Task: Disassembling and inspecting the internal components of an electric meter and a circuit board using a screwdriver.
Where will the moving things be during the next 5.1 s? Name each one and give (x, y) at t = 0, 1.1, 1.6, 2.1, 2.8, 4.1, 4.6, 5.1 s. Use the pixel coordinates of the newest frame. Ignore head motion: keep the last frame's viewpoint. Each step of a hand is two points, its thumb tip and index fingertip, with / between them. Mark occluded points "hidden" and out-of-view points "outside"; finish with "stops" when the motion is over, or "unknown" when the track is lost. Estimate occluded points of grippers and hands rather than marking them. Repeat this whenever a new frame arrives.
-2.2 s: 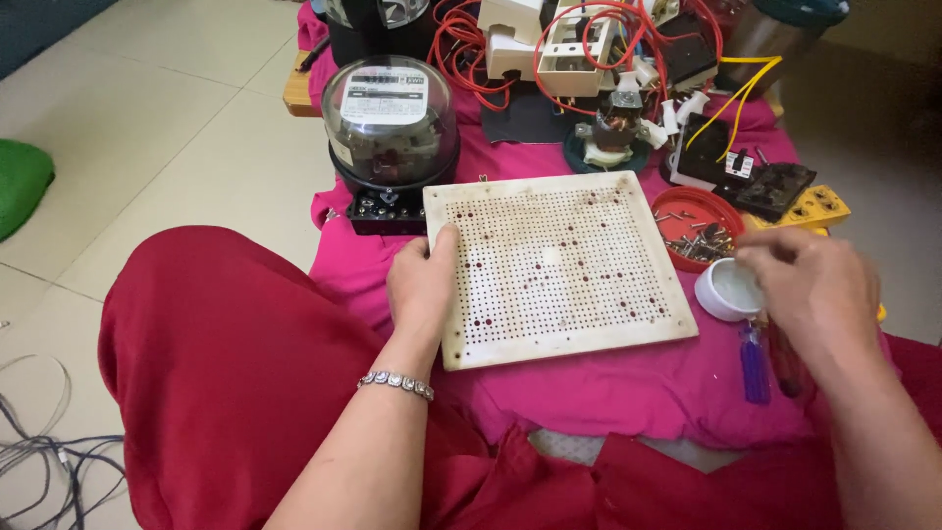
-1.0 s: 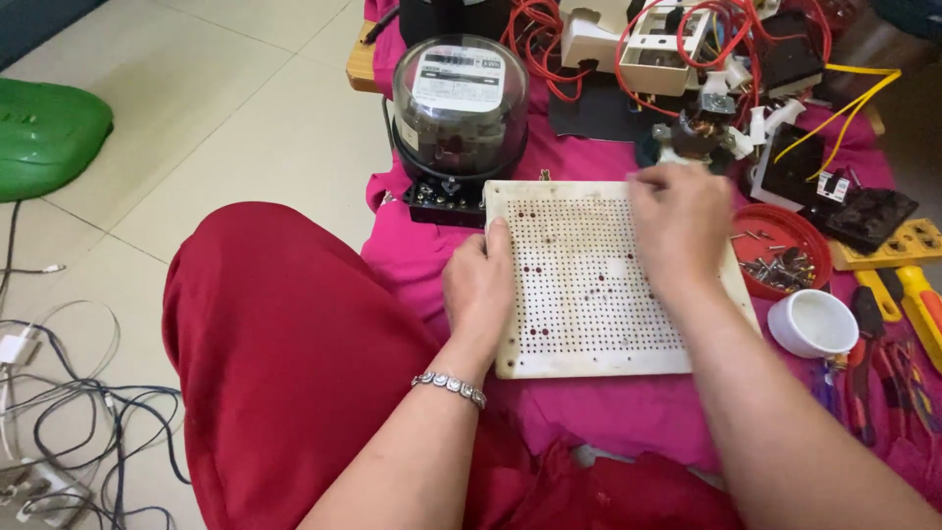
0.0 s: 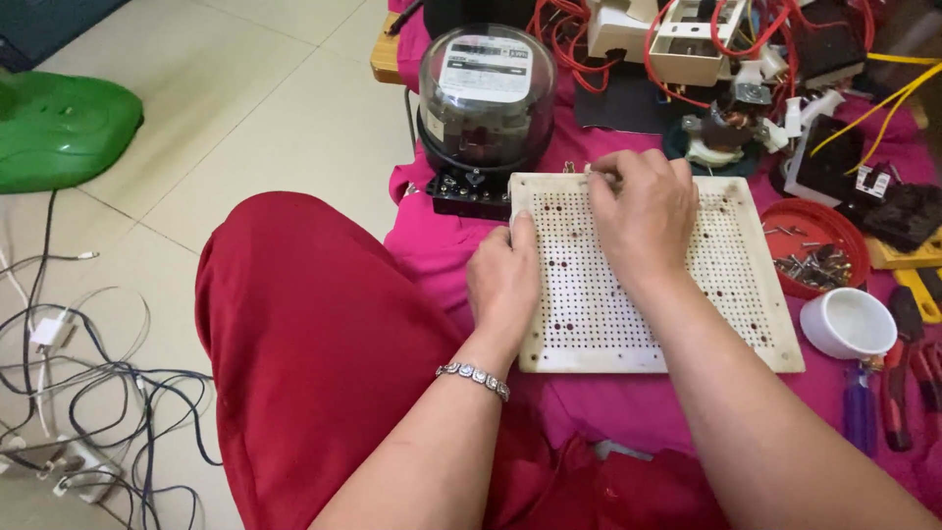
white perforated board: (651, 272) (654, 274) (643, 277) (638, 273) (710, 243) (713, 54) (687, 59) (687, 59)
small grayish cleaning wad: (609, 180) (752, 189) hidden hidden hidden hidden hidden (802, 238)
left hand: (526, 216)/(531, 249) (522, 219)/(531, 254) (520, 220)/(527, 250) (521, 217)/(526, 254) (510, 196)/(533, 212) (497, 201)/(524, 216) (496, 202)/(531, 217) (463, 211)/(481, 210)
right hand: (596, 183)/(600, 175) (731, 186)/(727, 186) (759, 263)/(759, 257) (715, 240)/(717, 236) (863, 245)/(816, 233) (713, 131)/(726, 145) (750, 183)/(748, 163) (812, 222)/(821, 220)

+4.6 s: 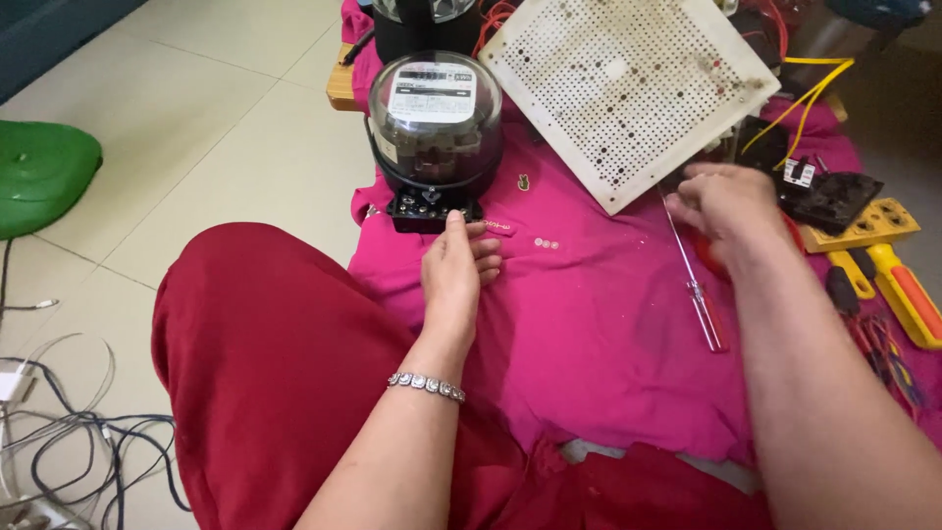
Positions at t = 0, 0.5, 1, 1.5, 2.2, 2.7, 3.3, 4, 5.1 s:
electric meter with clear dome: (434, 132) (434, 132) (434, 132) (409, 117) (515, 181) (623, 290) (611, 293) (621, 285) (600, 280)
long screwdriver with translucent red handle: (693, 284) (693, 284) (693, 284) (693, 284) (693, 284) hidden hidden (718, 303) (837, 206)
left hand: (452, 216)/(487, 229) (420, 225)/(439, 224) (362, 153)/(371, 167) (360, 89)/(367, 113) (488, 160)/(440, 159) (593, 270)/(531, 247) (565, 268)/(531, 222) (545, 200)/(574, 192) (586, 193)/(596, 206)
right hand: (689, 190)/(687, 171) (747, 223)/(755, 221) (533, 150)/(533, 169) (457, 53)/(472, 83) (590, 127)/(597, 147) (709, 247)/(681, 253) (695, 299)/(681, 302) (734, 288)/(692, 264) (829, 188)/(826, 174)

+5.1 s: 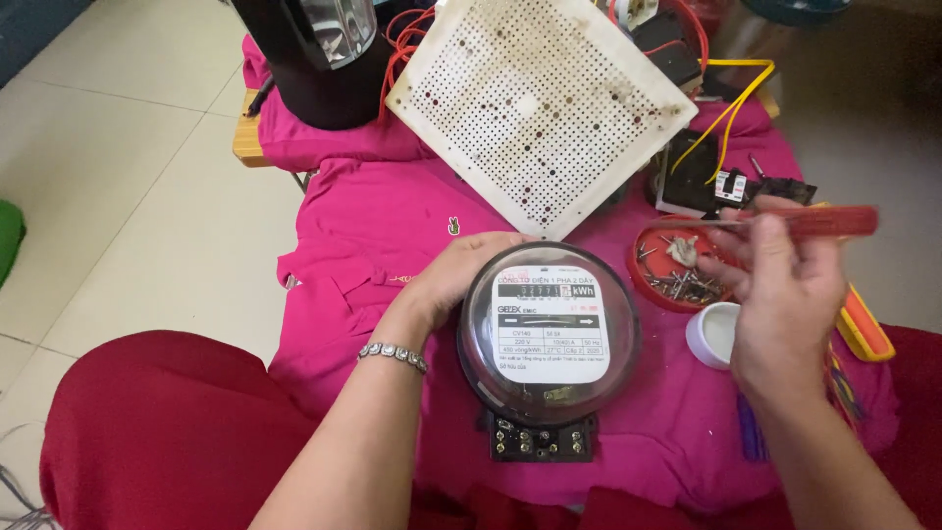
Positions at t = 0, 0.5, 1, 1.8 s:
long screwdriver with translucent red handle: (780, 222) (659, 175) (624, 107) (617, 114)
right hand: (769, 220)/(765, 201) (639, 172)/(650, 153) (590, 146)/(582, 143) (581, 162)/(571, 153)

